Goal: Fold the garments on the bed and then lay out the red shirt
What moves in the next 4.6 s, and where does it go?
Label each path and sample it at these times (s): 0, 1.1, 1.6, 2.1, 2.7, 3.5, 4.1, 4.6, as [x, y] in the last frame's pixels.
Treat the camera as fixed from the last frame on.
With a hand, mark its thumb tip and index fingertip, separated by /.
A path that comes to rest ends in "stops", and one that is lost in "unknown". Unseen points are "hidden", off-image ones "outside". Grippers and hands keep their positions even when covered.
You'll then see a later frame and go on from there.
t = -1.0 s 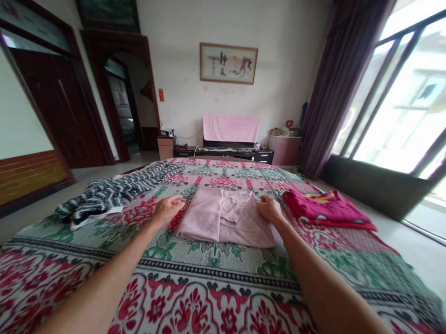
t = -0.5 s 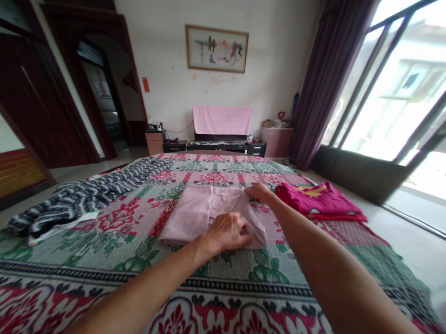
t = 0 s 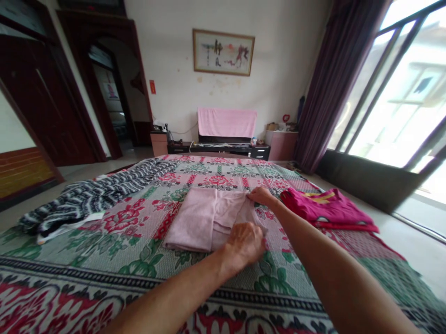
pale pink shirt: [215, 219] [198, 223] [201, 221] [198, 220] [207, 214] [207, 213] [211, 211] [201, 213]
left hand: [260, 237]/[257, 239] [170, 246]/[163, 251] [180, 234]/[161, 241] [171, 226]/[170, 225] [179, 200]/[176, 199] [175, 203]/[176, 191] [178, 193]/[179, 193] [167, 232]/[163, 231]

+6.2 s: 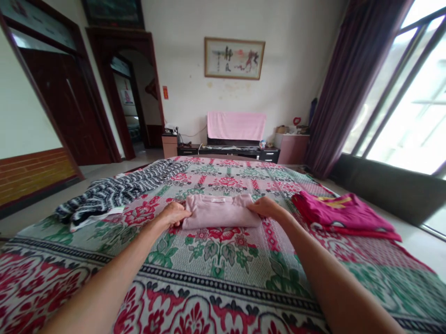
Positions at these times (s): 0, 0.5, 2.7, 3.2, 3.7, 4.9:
pale pink shirt: [220, 212] [220, 212] [345, 201] [345, 205] stops
black and white striped sweater: [120, 187] [120, 187] [120, 187] [120, 187] [120, 187] [122, 178]
left hand: [192, 215]/[184, 219] [191, 210]/[186, 214] [313, 195]/[309, 196] [274, 206]/[275, 206] [184, 210]/[185, 211] [126, 201]/[129, 197]
right hand: [249, 207]/[258, 214] [247, 203]/[253, 210] [378, 190]/[379, 190] [325, 186]/[317, 183] [229, 207]/[223, 207] [223, 208]/[218, 211]

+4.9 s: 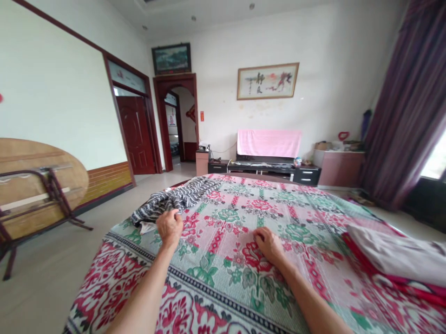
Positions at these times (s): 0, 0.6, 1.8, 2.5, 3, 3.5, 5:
black and white striped sweater: [178, 198] [206, 211] [239, 215] [235, 214] [232, 215] [245, 219] [240, 218]
left hand: [176, 215]/[178, 212] [208, 217]/[211, 214] [216, 211]/[216, 205] [205, 220]/[202, 218] [204, 221]/[204, 219] [238, 239]/[238, 242] [231, 234]/[237, 235]
right hand: [259, 236]/[253, 237] [257, 234]/[253, 232] [287, 222]/[282, 219] [283, 226]/[283, 220] [284, 227]/[282, 223] [314, 224]/[312, 217] [281, 228]/[270, 226]

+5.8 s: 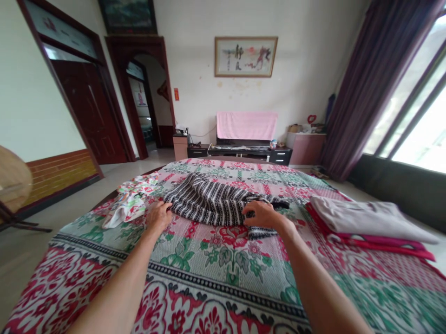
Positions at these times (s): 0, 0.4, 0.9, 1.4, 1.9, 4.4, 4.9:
black and white striped sweater: [217, 203] [217, 200] [221, 192] [224, 208] [223, 207] [232, 231] [222, 144]
left hand: [167, 210]/[171, 204] [169, 209]/[174, 205] [174, 191]/[177, 190] [183, 209]/[186, 200] [178, 208]/[182, 201] [165, 182]/[163, 181] unknown
right hand: [246, 220]/[243, 215] [246, 215]/[242, 215] [267, 192]/[261, 191] [270, 207]/[267, 210] [272, 210]/[268, 210] [317, 214]/[316, 220] [317, 88]/[311, 90]

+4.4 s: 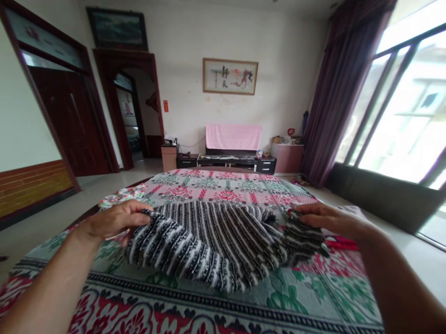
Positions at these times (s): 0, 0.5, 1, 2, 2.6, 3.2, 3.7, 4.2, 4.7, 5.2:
black and white striped sweater: [220, 241] [210, 157] [218, 181] [215, 212] [212, 211] [210, 210] [209, 211] [209, 210] [203, 213] [205, 214]
right hand: [294, 220]/[294, 225] [287, 112]/[283, 112] [273, 174]/[270, 175] [255, 247]/[256, 247] [251, 224]/[249, 227] [250, 222]/[246, 221] [250, 222]/[246, 224] [249, 222]/[247, 224] [245, 235]/[248, 240] [245, 245]/[247, 248]

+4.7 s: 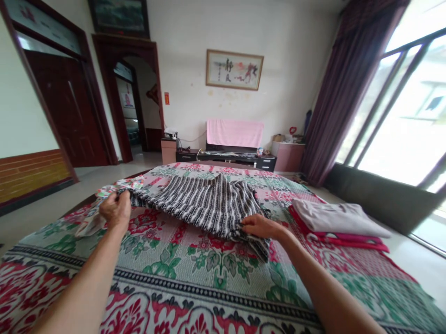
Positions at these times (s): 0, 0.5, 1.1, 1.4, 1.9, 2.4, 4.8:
black and white striped sweater: [203, 205] [205, 207] [211, 201] [215, 202] [219, 213] [218, 212] [213, 184]
left hand: [127, 192]/[128, 199] [136, 198]/[132, 207] [156, 209]/[153, 212] [162, 212]/[160, 218] [168, 220]/[157, 222] [166, 208]/[164, 213] [155, 190]/[156, 196]
right hand: [246, 229]/[249, 234] [245, 239]/[248, 242] [267, 215]/[267, 217] [272, 214]/[270, 217] [283, 214]/[284, 222] [288, 213]/[285, 219] [267, 207]/[263, 205]

